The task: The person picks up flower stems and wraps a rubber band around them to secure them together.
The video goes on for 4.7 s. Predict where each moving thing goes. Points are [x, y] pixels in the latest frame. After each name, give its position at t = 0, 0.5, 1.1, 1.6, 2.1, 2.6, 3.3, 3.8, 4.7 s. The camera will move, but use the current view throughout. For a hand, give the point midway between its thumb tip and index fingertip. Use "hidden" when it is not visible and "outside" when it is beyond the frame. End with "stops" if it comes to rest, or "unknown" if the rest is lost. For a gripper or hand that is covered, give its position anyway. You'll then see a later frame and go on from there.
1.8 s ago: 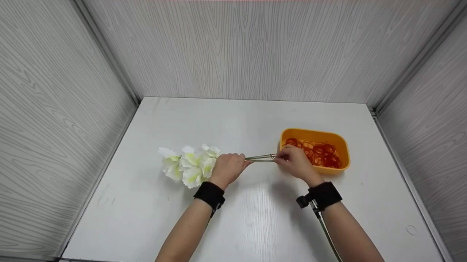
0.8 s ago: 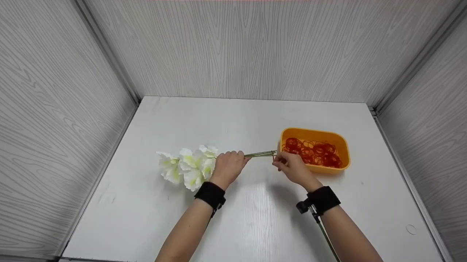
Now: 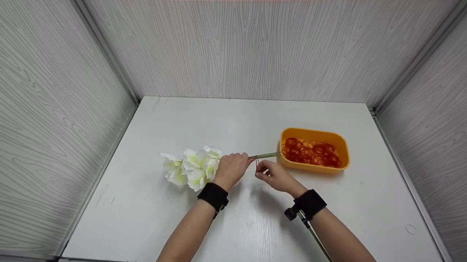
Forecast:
red rubber band: [257, 164] [257, 163] [261, 154] [268, 155] [272, 156] [271, 154] [258, 162] [261, 157] [261, 154]
left hand: [244, 159] [235, 154] [235, 150] [240, 155] [239, 157] [240, 155] [245, 157] [241, 152] [237, 152]
right hand: [253, 169] [259, 178] [267, 150] [277, 142] [277, 147] [268, 156] [243, 177] [259, 168] [260, 162]

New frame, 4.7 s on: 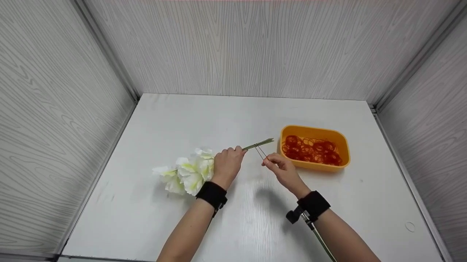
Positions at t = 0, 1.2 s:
right hand: [260, 160] [278, 148]

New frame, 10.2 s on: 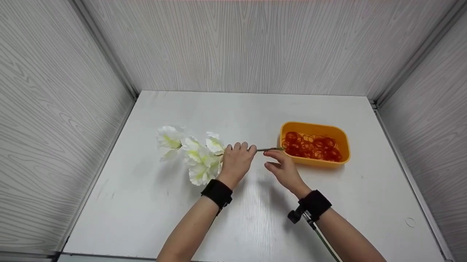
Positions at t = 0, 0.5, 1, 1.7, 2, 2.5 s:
red rubber band: [269, 149] [271, 151] [268, 151] [263, 148] [262, 151] [260, 155]
left hand: [248, 148] [246, 148] [244, 149] [237, 147] [236, 149] [235, 155]
right hand: [261, 155] [255, 159] [258, 158] [263, 156] [268, 153] [275, 147]

